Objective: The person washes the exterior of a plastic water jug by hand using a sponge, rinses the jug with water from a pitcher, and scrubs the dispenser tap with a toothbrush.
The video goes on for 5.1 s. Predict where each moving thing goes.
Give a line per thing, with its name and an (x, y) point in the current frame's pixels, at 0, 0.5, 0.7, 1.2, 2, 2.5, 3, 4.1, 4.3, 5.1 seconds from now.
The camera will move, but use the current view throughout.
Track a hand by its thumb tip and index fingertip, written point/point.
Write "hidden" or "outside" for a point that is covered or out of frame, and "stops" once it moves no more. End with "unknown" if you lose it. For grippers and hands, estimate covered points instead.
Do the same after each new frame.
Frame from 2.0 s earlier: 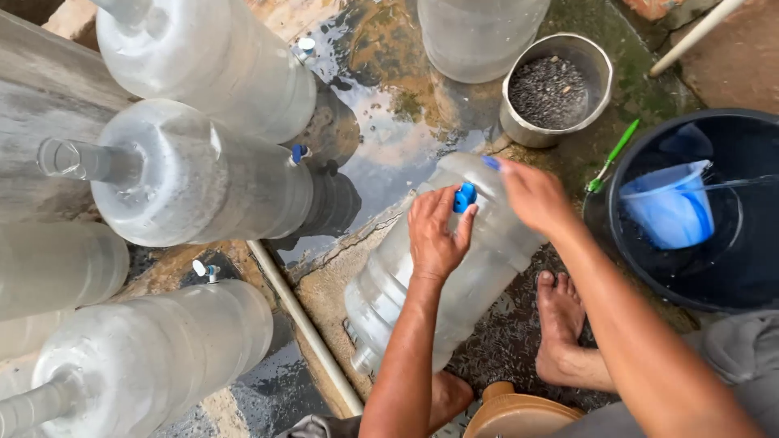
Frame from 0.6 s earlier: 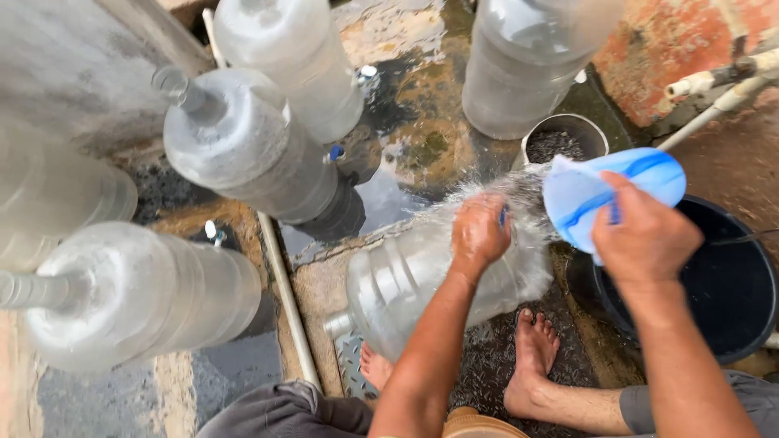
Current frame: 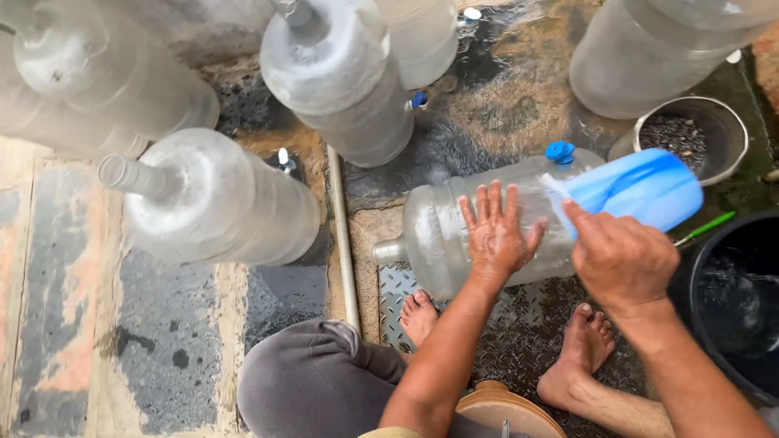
clear plastic water jug with blue tap: (493, 229) (493, 217) (486, 213) (505, 208) (607, 192) (613, 241) (589, 255) (592, 246) stops
small blue scrub sponge: (615, 209) (535, 202) (510, 200) (451, 208) (661, 211) (529, 303) (565, 184) (630, 158) (618, 174) (645, 199)
blue and white plastic pitcher: (627, 195) (717, 272) (752, 302) stops
left hand: (539, 222)/(509, 187) (445, 191)/(427, 179) (444, 194)/(431, 182) (435, 203)/(434, 188) (458, 230)/(446, 216) (478, 223)/(478, 207) (473, 214)/(477, 222) (475, 208)/(478, 221) stops

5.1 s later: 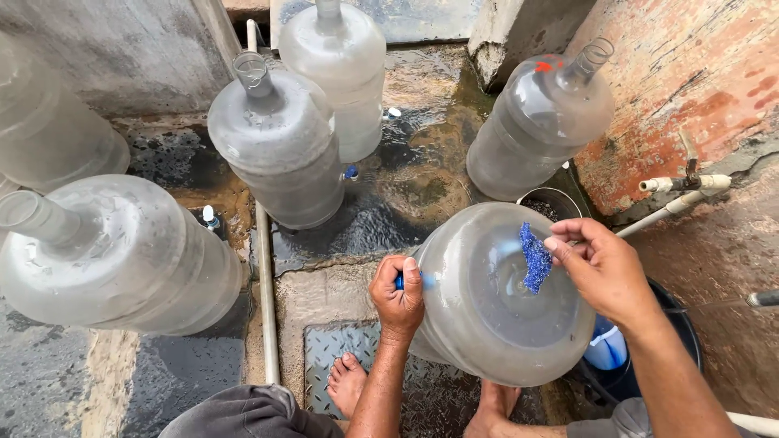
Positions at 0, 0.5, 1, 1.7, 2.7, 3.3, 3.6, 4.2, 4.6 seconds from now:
clear plastic water jug with blue tap: (502, 292) (497, 290) (496, 291) (482, 285) (494, 291) (501, 288) (497, 294) (482, 286) (484, 291)
small blue scrub sponge: (534, 257) (534, 255) (550, 242) (525, 263) hidden (461, 304) (504, 264) (494, 283) (526, 290)
left hand: (412, 261)/(412, 271) (410, 260)/(410, 270) (410, 260)/(410, 269) (406, 254)/(407, 262) (420, 265)/(420, 276) (416, 257)/(415, 274) (413, 257)/(414, 272) (385, 257)/(392, 269) (386, 256)/(393, 270)
right hand: (551, 246)/(550, 236) (543, 250)/(542, 241) (560, 241)/(558, 227) (548, 256)/(541, 244) (484, 250)/(481, 202) (485, 302)/(477, 280) (498, 279)/(496, 266) (505, 298)/(498, 275) (536, 293)/(536, 280)

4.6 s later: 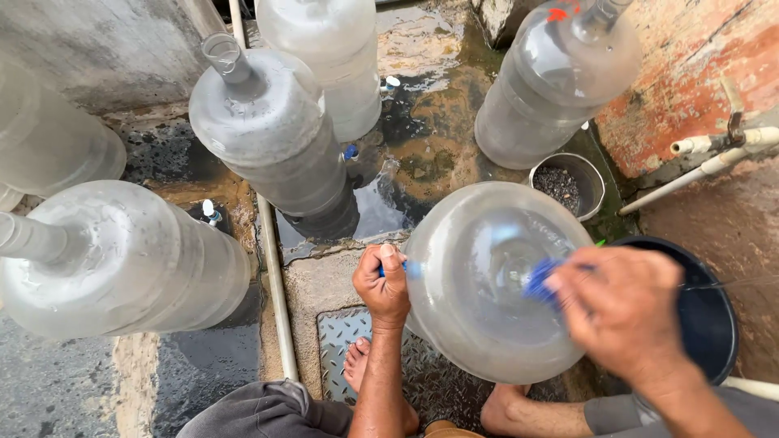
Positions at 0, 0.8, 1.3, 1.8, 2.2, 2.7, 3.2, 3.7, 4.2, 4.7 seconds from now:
clear plastic water jug with blue tap: (497, 280) (497, 283) (519, 286) (499, 259) (513, 258) (542, 312) (490, 256) (499, 245) (484, 225) (496, 240)
small blue scrub sponge: (542, 280) (555, 273) (557, 192) (597, 258) (589, 264) (540, 208) (573, 209) (561, 256) (480, 280) (547, 210)
left hand: (388, 248)/(398, 261) (383, 255)/(393, 267) (408, 255)/(412, 269) (386, 244)/(394, 257) (399, 248)/(408, 263) (440, 256)/(440, 271) (376, 247)/(385, 259) (405, 251)/(408, 267) (398, 248)/(400, 264) (412, 261)/(412, 280)
right hand: (554, 284)/(552, 269) (559, 352)/(556, 277) (524, 221)/(537, 177) (588, 340)/(584, 265) (570, 358)/(565, 287) (539, 231)/(520, 207) (588, 270)/(566, 232) (554, 315)/(554, 259) (495, 340)/(485, 297) (568, 250)/(547, 210)

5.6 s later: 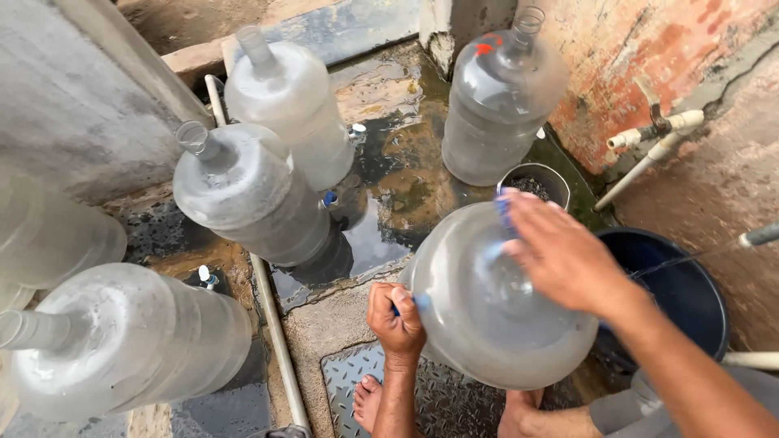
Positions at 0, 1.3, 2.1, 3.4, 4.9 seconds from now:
clear plastic water jug with blue tap: (502, 296) (505, 282) (490, 282) (449, 270) (445, 234)
small blue scrub sponge: (504, 212) (438, 293) (521, 245) (663, 236) (632, 166)
blue and white plastic pitcher: (571, 313) (571, 313) (571, 313) (665, 215) (544, 148)
left hand: (400, 288)/(405, 300) (402, 283)/(404, 297) (390, 277)/(395, 290) (518, 252)/(516, 234) (471, 208)/(447, 187)
right hand: (505, 256)/(501, 210) (472, 350)/(459, 284) (558, 246)/(549, 228) (637, 228)/(642, 201) (610, 168)/(607, 117)

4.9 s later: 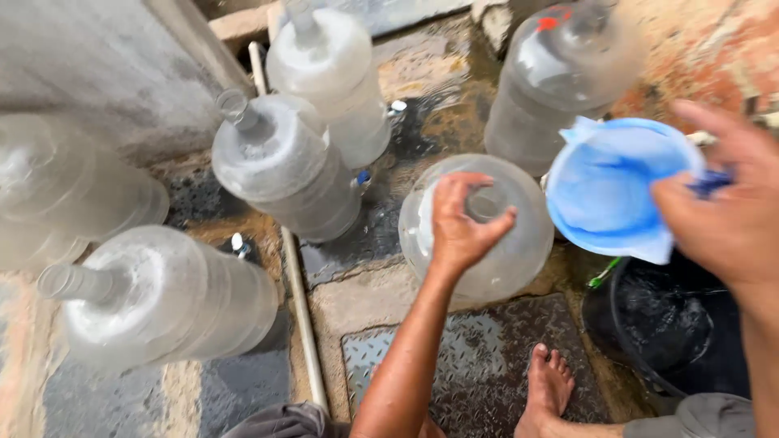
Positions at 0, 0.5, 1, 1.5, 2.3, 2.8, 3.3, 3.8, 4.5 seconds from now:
clear plastic water jug with blue tap: (475, 231) (523, 235) (485, 224) (508, 231) (494, 236) (498, 239) (459, 212) (507, 166) (576, 43)
small blue scrub sponge: (710, 183) hidden hidden hidden hidden hidden hidden hidden (560, 254)
blue and white plastic pitcher: (623, 189) outside (716, 303) (648, 289) hidden (697, 313) (704, 338) stops
left hand: (507, 207)/(484, 181) (604, 207)/(587, 171) (511, 187)/(489, 160) (539, 210)/(514, 179) (595, 197)/(570, 158) (565, 199)/(553, 175) (433, 128)/(407, 106) (336, 167)/(327, 144) (546, 212)/(526, 194)
right hand: (680, 181)/(689, 120) (679, 146)/(638, 93) (680, 322)/(673, 292) (651, 289)/(656, 275) (707, 122)/(679, 87) (702, 289)/(716, 281) (567, 228)/(534, 230) (702, 143)/(686, 157) (592, 218)/(574, 215)

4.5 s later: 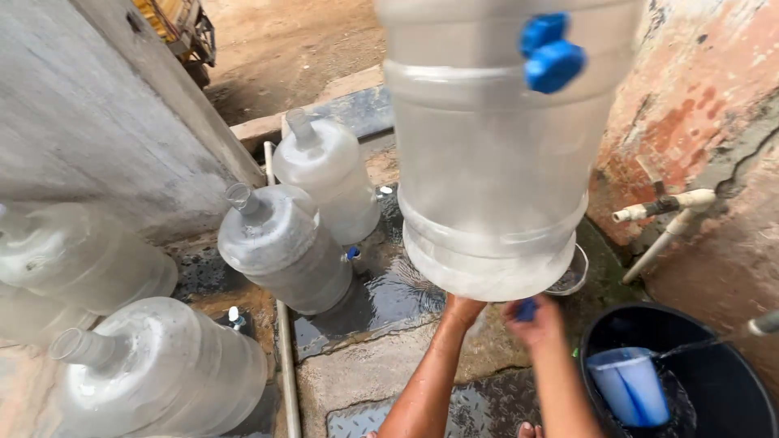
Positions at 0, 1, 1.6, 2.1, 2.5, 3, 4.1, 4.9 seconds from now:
clear plastic water jug with blue tap: (502, 140) (486, 167) (468, 212) (476, 168) (460, 184) (439, 219) (416, 143) (440, 167)
small blue scrub sponge: (525, 310) hidden hidden hidden hidden hidden (478, 325) (475, 334)
left hand: (500, 271)/(486, 257) (463, 279)/(449, 263) (312, 339)/(293, 336) (366, 307)/(348, 299) (461, 271)/(445, 261) (455, 277)/(439, 269) (415, 221)/(399, 225) (429, 142)/(406, 116)
right hand: (546, 275)/(531, 273) (483, 271)/(471, 268) (484, 287)/(472, 285) (470, 289)/(458, 287) (473, 288)/(461, 285) (466, 298)/(455, 295) (480, 322)/(474, 318) (478, 329)/(475, 330)

